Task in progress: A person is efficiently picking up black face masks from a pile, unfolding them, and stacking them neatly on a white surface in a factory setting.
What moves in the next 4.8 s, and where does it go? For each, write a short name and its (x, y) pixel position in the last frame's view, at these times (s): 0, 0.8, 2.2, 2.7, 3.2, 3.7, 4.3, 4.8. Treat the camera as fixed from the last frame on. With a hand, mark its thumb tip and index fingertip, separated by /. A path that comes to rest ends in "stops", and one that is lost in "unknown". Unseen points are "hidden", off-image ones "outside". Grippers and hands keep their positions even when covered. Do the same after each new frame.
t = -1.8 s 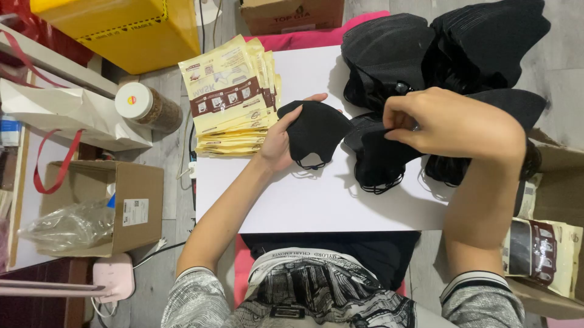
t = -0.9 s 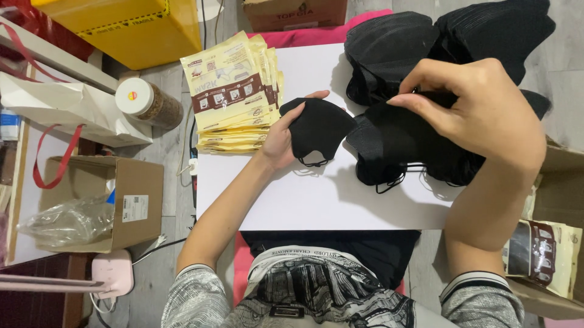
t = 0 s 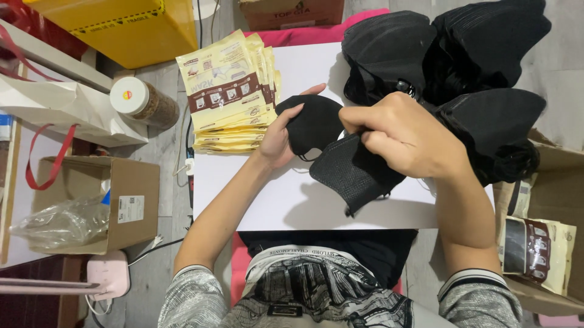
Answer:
small stack of black face masks: (313, 122) (314, 120) (310, 133) (315, 138) (317, 138) (318, 138) (315, 130) (315, 130)
black face mask: (356, 171) (326, 175) (319, 134) (322, 137) (321, 138) (320, 138) hidden hidden
left hand: (303, 105)/(322, 87) (307, 110)/(322, 82) (289, 97)/(326, 94) (292, 105)/(327, 102) (308, 124)/(329, 109) (313, 117)/(331, 109) (304, 106)/(322, 94) (306, 109)/(320, 101)
right hand: (369, 141)/(368, 138) (331, 162)/(328, 159) (339, 128)/(344, 125) (342, 123)/(346, 122) (341, 120)/(349, 117) (339, 118)/(345, 115) (349, 117)/(354, 114) (351, 122)/(359, 125)

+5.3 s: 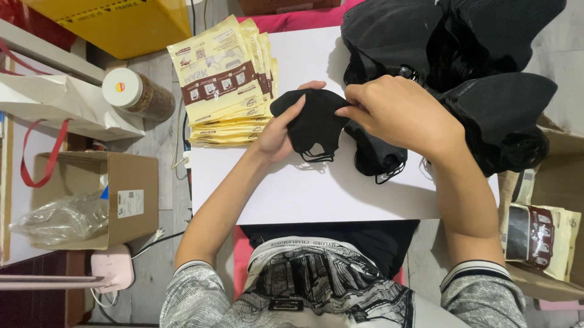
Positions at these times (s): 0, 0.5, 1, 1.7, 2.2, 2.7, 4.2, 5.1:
left hand: (304, 99)/(324, 83) (304, 101)/(324, 88) (308, 103)/(326, 86) (310, 107)/(329, 88) (311, 108)/(330, 89) (311, 107)/(329, 90) (307, 100)/(327, 89) (306, 99)/(327, 90)
right hand: (349, 111)/(360, 115) (350, 109)/(359, 114) (352, 109)/(361, 113) (354, 107)/(361, 113) (353, 108)/(360, 115) (353, 109)/(361, 116) (368, 128)/(369, 118) (368, 128)/(366, 113)

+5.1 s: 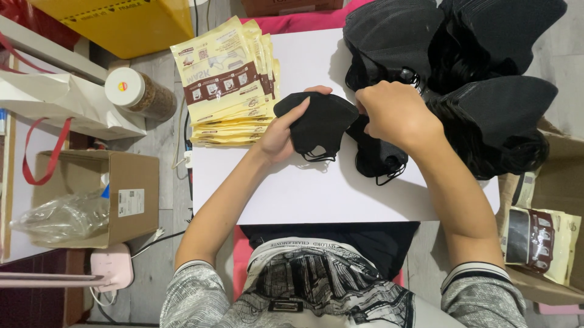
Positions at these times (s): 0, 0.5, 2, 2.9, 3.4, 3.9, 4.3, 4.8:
small stack of black face masks: (317, 121) (314, 119) (313, 120) (308, 126) (312, 129) (312, 131) (312, 131) (306, 131)
black face mask: (378, 147) (378, 147) (378, 147) (390, 144) (427, 149) (424, 145) (400, 147) (361, 150)
left hand: (308, 99)/(329, 91) (306, 97)/(327, 88) (306, 98)/(326, 88) (298, 102)/(317, 97) (304, 106)/(323, 102) stops
right hand: (370, 130)/(367, 115) (369, 122)/(368, 113) (368, 105)/(369, 116) (405, 140)/(409, 138) (425, 137)/(422, 125) (412, 120)/(406, 111) (383, 123)/(392, 111) (342, 122)/(358, 123)

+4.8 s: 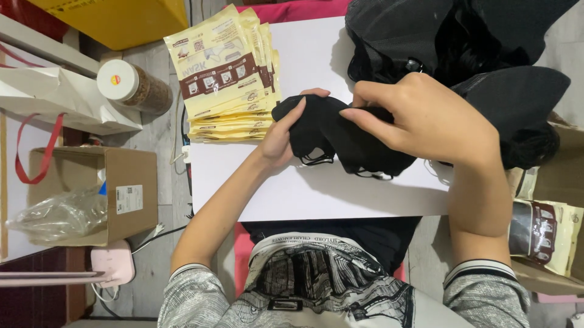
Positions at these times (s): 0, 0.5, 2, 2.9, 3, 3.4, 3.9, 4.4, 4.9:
black face mask: (367, 146) (337, 147) (333, 147) (332, 146) (332, 146) (332, 147) (318, 137) (317, 136) (315, 128)
left hand: (305, 99)/(326, 94) (303, 99)/(324, 93) (303, 97)/(325, 93) (302, 97)/(324, 93) (302, 96)/(325, 94) (303, 96)/(325, 95) (302, 96)/(325, 94) (298, 97)/(322, 90) (273, 89)/(320, 95)
right hand: (347, 116)/(364, 117) (338, 128)/(330, 125) (334, 125)/(330, 121) (335, 122)/(334, 117) (335, 121)/(328, 114) (334, 122)/(325, 112) (324, 123)/(315, 112) (329, 123)/(323, 122) (331, 108)/(339, 105)

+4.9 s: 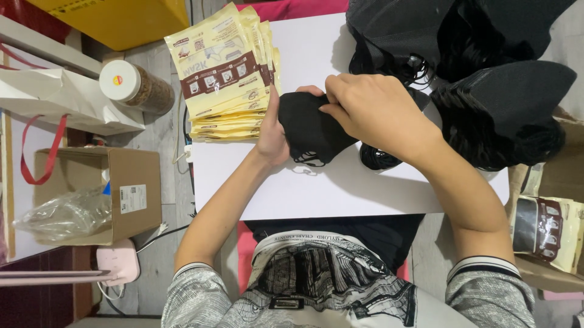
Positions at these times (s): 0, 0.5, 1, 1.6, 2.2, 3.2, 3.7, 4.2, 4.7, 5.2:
left hand: (274, 87)/(321, 93) (306, 100)/(321, 96) (295, 95)/(317, 87) (306, 107)/(320, 97) (307, 104)/(325, 98) (305, 108)/(321, 93) (307, 114)/(320, 97) (307, 117)/(321, 95) (310, 115)/(322, 95) (309, 110)/(323, 97)
right hand: (332, 106)/(340, 102) (330, 103)/(341, 101) (333, 107)/(351, 93) (342, 110)/(362, 116) (339, 104)/(360, 116) (341, 109)/(363, 111) (342, 108)/(366, 115) stops

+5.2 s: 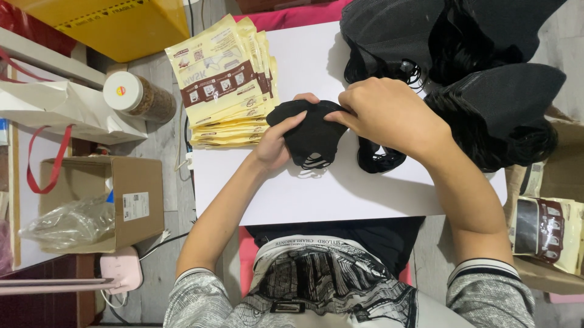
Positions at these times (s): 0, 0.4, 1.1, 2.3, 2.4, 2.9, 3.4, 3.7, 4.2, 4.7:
left hand: (304, 116)/(318, 103) (304, 114)/(317, 102) (300, 108)/(318, 101) (299, 114)/(317, 91) (301, 115)/(316, 83) (302, 108)/(320, 97) (301, 104)/(316, 86) (298, 102)/(316, 96) (300, 101)/(318, 92) (297, 99)/(315, 96)
right hand: (337, 114)/(360, 120) (336, 115)/(359, 120) (335, 114)/(359, 120) (337, 114)/(359, 118) (340, 112)/(361, 117) (336, 113)/(360, 119) (337, 113)/(359, 117) (337, 111)/(359, 117) (363, 103)/(373, 111) (373, 120)/(373, 110)

